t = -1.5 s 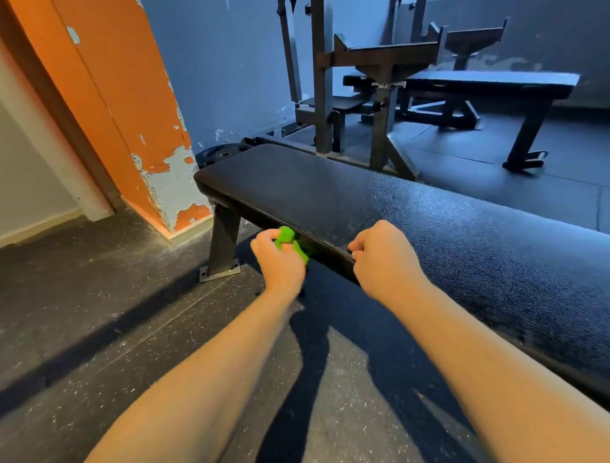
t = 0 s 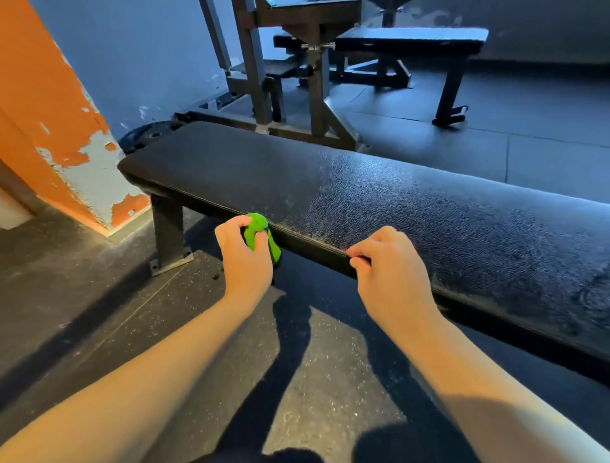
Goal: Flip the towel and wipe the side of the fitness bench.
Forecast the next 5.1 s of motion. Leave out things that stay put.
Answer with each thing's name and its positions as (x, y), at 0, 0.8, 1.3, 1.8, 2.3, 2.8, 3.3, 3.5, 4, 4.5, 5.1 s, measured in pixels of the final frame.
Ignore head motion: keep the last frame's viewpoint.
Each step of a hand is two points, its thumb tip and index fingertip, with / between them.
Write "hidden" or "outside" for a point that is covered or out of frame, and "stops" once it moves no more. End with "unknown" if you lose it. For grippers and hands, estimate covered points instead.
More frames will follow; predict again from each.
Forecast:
green and dark gray towel: (261, 236) (278, 243) (281, 250) (286, 240) (315, 260) (334, 281) (335, 271) (326, 267) (354, 278) (373, 281) (381, 291)
left hand: (259, 227)/(255, 219) (264, 245)/(273, 235) (271, 253)/(278, 240) (278, 232)/(280, 227) (304, 262)/(313, 250) (324, 282)/(339, 271) (322, 269)/(336, 261) (315, 267)/(330, 257) (344, 277)/(353, 265) (364, 281)/(378, 273) (369, 288)/(385, 278)
right hand: (358, 254)/(347, 254) (376, 258)/(364, 252) (376, 259)/(365, 252) (376, 261)/(363, 260) (431, 282)/(413, 273) (431, 284)/(414, 272) (432, 286)/(415, 272) (432, 288)/(415, 275) (463, 286)/(444, 276) (480, 301)/(462, 289) (484, 300)/(462, 290)

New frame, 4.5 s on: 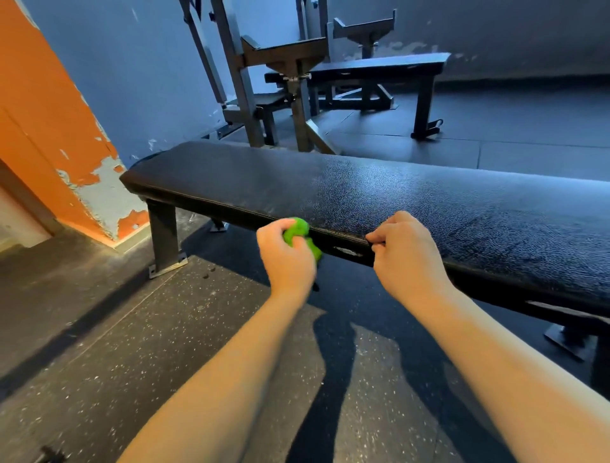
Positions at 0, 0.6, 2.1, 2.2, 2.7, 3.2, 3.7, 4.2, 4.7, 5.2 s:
green and dark gray towel: (302, 237) (308, 243) (349, 311) (352, 320) (383, 304) (380, 288) (380, 263) (357, 259) (396, 275) outside
left hand: (295, 238)/(305, 229) (299, 243)/(309, 231) (344, 302)/(354, 276) (349, 305)/(362, 278) (370, 287)/(368, 264) (366, 266)/(356, 265) (316, 234)/(311, 220) (318, 236)/(313, 223) (343, 241)/(344, 229) outside
right hand: (383, 244)/(371, 238) (384, 242)/(370, 238) (352, 313)/(361, 289) (358, 313)/(366, 294) (376, 300)/(390, 289) (382, 274)/(374, 263) (381, 277)/(378, 254) (365, 255)/(353, 252) (402, 281)/(396, 268) outside

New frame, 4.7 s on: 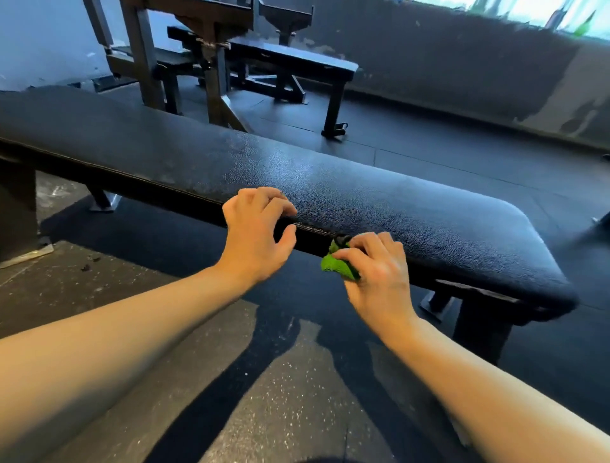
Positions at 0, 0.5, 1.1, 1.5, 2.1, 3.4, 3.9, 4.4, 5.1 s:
green and dark gray towel: (340, 262) (580, 331) (555, 322) (550, 327) (522, 322) (488, 313) (478, 309) (495, 315) (493, 306)
left hand: (291, 227)/(292, 215) (504, 273)/(488, 258) (489, 273)/(480, 264) (474, 269)/(469, 263) (458, 266)/(451, 258) (424, 260)/(422, 251) (422, 259)/(420, 251) (409, 258)/(409, 249) (410, 257)/(404, 250)
right hand: (345, 266)/(341, 254) (581, 317)/(602, 319) (561, 313)/(572, 313) (554, 315)/(562, 314) (532, 306)/(538, 311) (507, 293)/(506, 297) (497, 291)/(499, 295) (507, 298)/(511, 299) (513, 289)/(517, 291)

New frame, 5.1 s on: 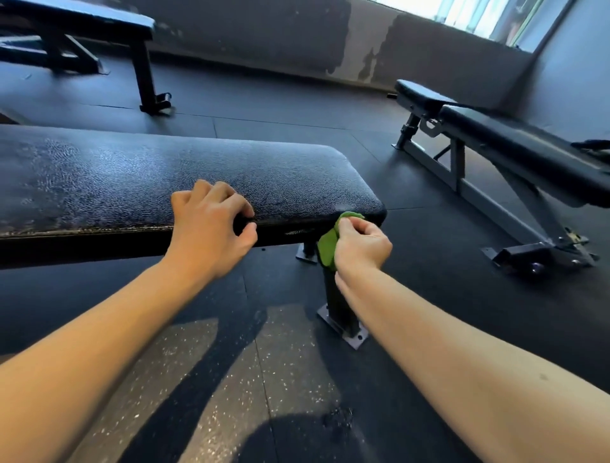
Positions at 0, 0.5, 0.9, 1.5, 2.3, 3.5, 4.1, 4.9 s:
green and dark gray towel: (334, 239) (336, 245) (249, 255) (269, 260) (313, 247) (240, 282) (263, 284) (259, 237)
left hand: (254, 223)/(247, 217) (241, 227)/(239, 219) (230, 228)/(230, 220) (231, 228)/(227, 221) (223, 228)/(220, 221) (225, 277)/(217, 281) (259, 273)/(250, 278) (171, 235)/(167, 222)
right hand: (343, 219)/(345, 220) (338, 228)/(339, 227) (258, 239)/(259, 238) (277, 241)/(276, 242) (320, 228)/(321, 229) (256, 270)/(249, 264) (280, 259)/(278, 257) (261, 253)/(258, 227)

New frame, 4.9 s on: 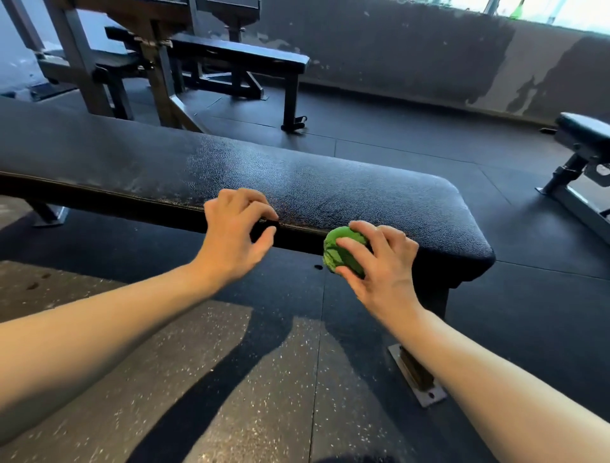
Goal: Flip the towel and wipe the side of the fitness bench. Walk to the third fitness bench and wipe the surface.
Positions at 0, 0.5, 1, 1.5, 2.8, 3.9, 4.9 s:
green and dark gray towel: (343, 250) (327, 243) (215, 224) (204, 226) (498, 250) hidden hidden
left hand: (272, 229)/(272, 218) (213, 224)/(214, 209) (183, 216)/(177, 202) (182, 214)/(177, 201) (405, 254)/(389, 250) unknown
right hand: (341, 265)/(344, 240) (326, 236)/(332, 237) (233, 218)/(229, 221) (222, 221)/(218, 225) (500, 261)/(506, 253) unknown

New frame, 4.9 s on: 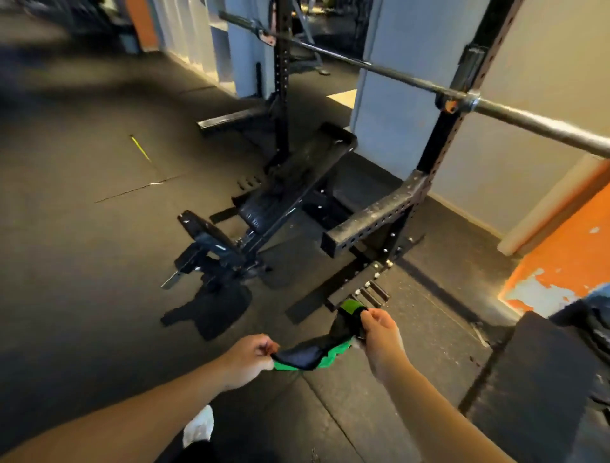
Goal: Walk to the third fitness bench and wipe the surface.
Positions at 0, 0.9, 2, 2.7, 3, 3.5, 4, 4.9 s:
green and dark gray towel: (319, 347) (240, 226) (279, 157) (311, 136) (332, 135) (344, 140) stops
left hand: (271, 370)/(276, 363) (229, 209)/(229, 215) (271, 152)/(268, 153) (312, 131)/(313, 133) (327, 127)/(329, 131) (329, 148)/(329, 143) (325, 152)/(327, 141) (322, 151)/(325, 140)
right hand: (362, 316)/(357, 317) (261, 200)/(263, 205) (289, 152)/(294, 156) (317, 128)/(312, 136) (337, 133)/(334, 135) (338, 147)/(342, 141) (336, 146)/(340, 138) (336, 144)/(339, 136)

